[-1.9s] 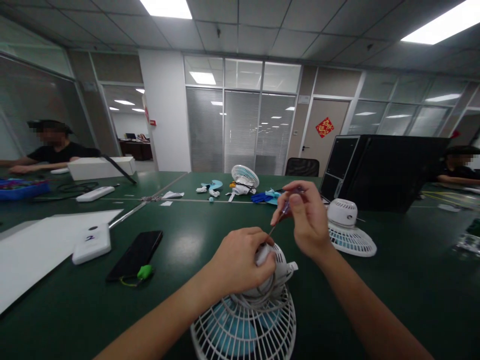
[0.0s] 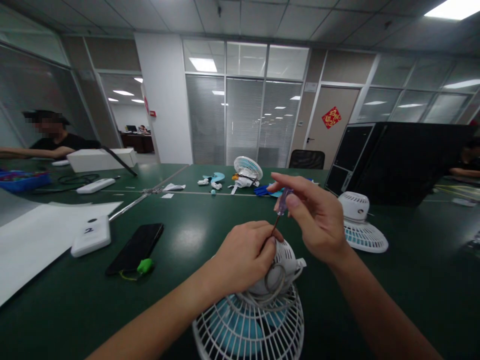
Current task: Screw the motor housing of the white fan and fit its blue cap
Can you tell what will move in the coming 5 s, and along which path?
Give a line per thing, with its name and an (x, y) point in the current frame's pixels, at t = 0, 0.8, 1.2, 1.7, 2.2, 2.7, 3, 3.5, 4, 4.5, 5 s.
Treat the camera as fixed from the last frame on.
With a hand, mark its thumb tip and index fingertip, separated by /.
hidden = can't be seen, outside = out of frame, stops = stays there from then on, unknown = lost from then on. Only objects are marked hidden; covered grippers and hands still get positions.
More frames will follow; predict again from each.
purple-handled screwdriver: (280, 213) (278, 216) (278, 218) (278, 218) (275, 219) (351, 220) (336, 282) (330, 282) (330, 282) hidden hidden
round light blue cap: (352, 277) (352, 277) (352, 277) (352, 277) (352, 277) (352, 277) (350, 273) (349, 270) (340, 248) (274, 233) (258, 245)
left hand: (274, 238)/(286, 248) (273, 240)/(286, 248) (273, 240)/(283, 251) (272, 239)/(279, 253) (273, 239)/(278, 253) (273, 238)/(284, 246) (271, 240)/(284, 247) (269, 240)/(285, 247) (267, 241)/(283, 245) (274, 220)/(274, 205) (238, 190)/(255, 196)
right hand: (279, 198)/(269, 179) (279, 202)/(268, 178) (276, 212)/(264, 185) (272, 211)/(263, 194) (269, 210)/(262, 197) (358, 187)/(348, 175) (315, 254)/(310, 245) (336, 267)/(337, 256) (333, 249)/(330, 238) (273, 242)/(264, 223) (247, 266)/(245, 241)

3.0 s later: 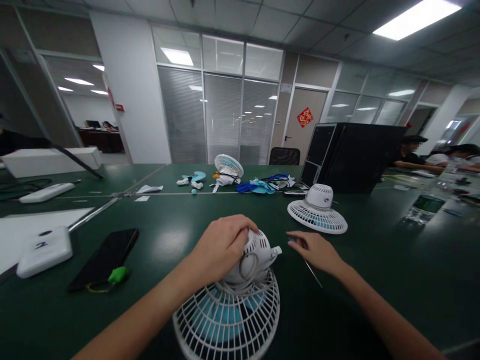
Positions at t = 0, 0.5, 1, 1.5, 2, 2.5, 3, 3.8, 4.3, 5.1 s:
round light blue cap: (316, 252) (317, 250) (308, 232) (245, 223) (231, 236) (236, 236) (234, 237) (237, 236) stops
left hand: (247, 231)/(259, 236) (245, 231)/(260, 236) (243, 232)/(258, 235) (246, 212)/(249, 199) (213, 187)/(233, 192) (226, 196)/(241, 197) (229, 196)/(244, 201) (235, 201)/(247, 206) (239, 204)/(242, 200) (241, 208)/(249, 213)
right hand: (289, 240)/(285, 233) (306, 250)/(308, 240) (303, 234)/(301, 225) (247, 232)/(238, 216) (223, 256)/(222, 234) (234, 244)/(232, 232) (233, 239)/(234, 232) (232, 232)/(237, 231) (235, 241)/(238, 234) (232, 235)/(247, 231)

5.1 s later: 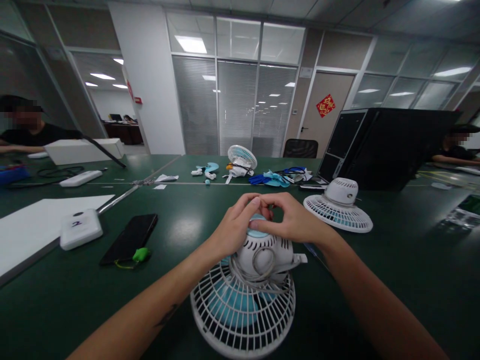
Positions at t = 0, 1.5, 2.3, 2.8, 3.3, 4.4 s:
white fan with blue blades and cord: (248, 281) (249, 282) (321, 267) outside (380, 253) (391, 269)
round light blue cap: (257, 225) (254, 231) hidden hidden (402, 219) (400, 212)
left hand: (259, 199)/(266, 205) (196, 218)/(202, 219) (204, 235)/(217, 236) (208, 237)/(220, 239) (207, 237)/(219, 237) (226, 272)/(235, 258)
right hand: (250, 226)/(265, 223) (244, 276)/(239, 219) (332, 224)/(322, 213) outside (383, 232)/(382, 208) (398, 208)/(384, 206)

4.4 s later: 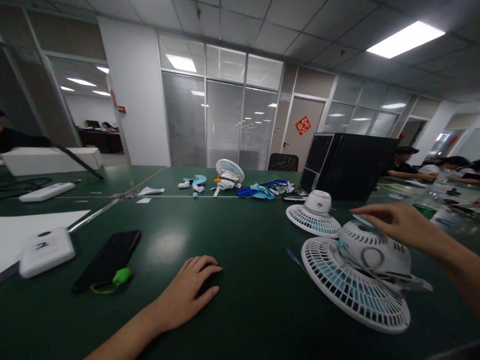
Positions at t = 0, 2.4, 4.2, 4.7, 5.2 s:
white fan with blue blades and cord: (360, 272) (360, 272) (394, 236) (354, 240) (309, 244)
round light blue cap: (362, 220) hidden hidden hidden (376, 262)
left hand: (216, 287)/(225, 272) (216, 286)/(224, 270) (216, 289)/(221, 266) (216, 289)/(220, 266) (214, 283)/(219, 263)
right hand: (360, 217)/(351, 216) (352, 230)/(343, 208) (416, 248)/(383, 219) unknown

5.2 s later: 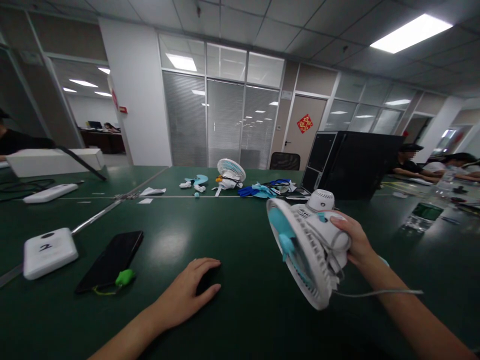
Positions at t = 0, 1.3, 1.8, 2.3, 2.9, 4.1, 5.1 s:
white fan with blue blades and cord: (312, 246) (264, 301) (264, 305) (263, 307) (263, 304) (240, 315) (240, 318)
round light blue cap: (384, 262) (384, 262) (384, 262) (384, 262) (367, 254) (287, 261) (287, 261)
left hand: (216, 285)/(221, 264) (236, 327)/(237, 272) (238, 327)/(238, 271) (237, 350)/(241, 269) (235, 347)/(241, 269) (208, 357)/(229, 272) (220, 320)/(232, 263)

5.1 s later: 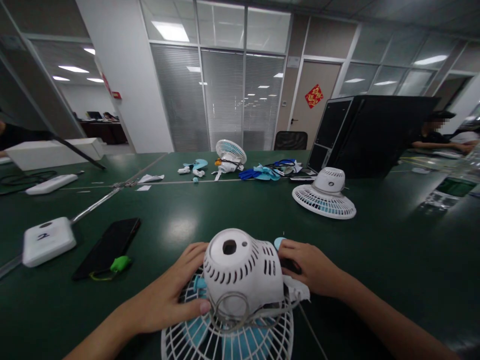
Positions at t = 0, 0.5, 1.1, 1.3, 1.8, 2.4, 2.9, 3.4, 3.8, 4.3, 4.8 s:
purple-handled screwdriver: hidden (308, 237) (285, 226) (285, 224) (283, 221) (238, 218) (245, 216) (268, 186) (247, 199) (247, 199) (213, 206)
small metal screw: hidden hidden hidden hidden hidden (235, 246) (241, 244) (245, 244) (245, 244) (243, 245) (236, 245)
left hand: (210, 309)/(226, 250) (210, 311)/(226, 252) (211, 313)/(228, 258) (211, 315)/(228, 259) (212, 315)/(228, 258) (212, 315)/(229, 255) (213, 312)/(229, 252) (227, 321)/(236, 219) (258, 280)/(259, 241) (258, 282)/(260, 247) (258, 261)/(268, 249)
right hand: (279, 268)/(278, 268) (299, 225)/(291, 230) (276, 231)/(278, 228) (277, 232)/(279, 227) (268, 221)/(272, 222) (236, 241)/(239, 249) (243, 233)/(239, 242) (261, 189)/(267, 114) (248, 204)/(243, 142) (249, 203)/(243, 138) (229, 202)/(188, 162)

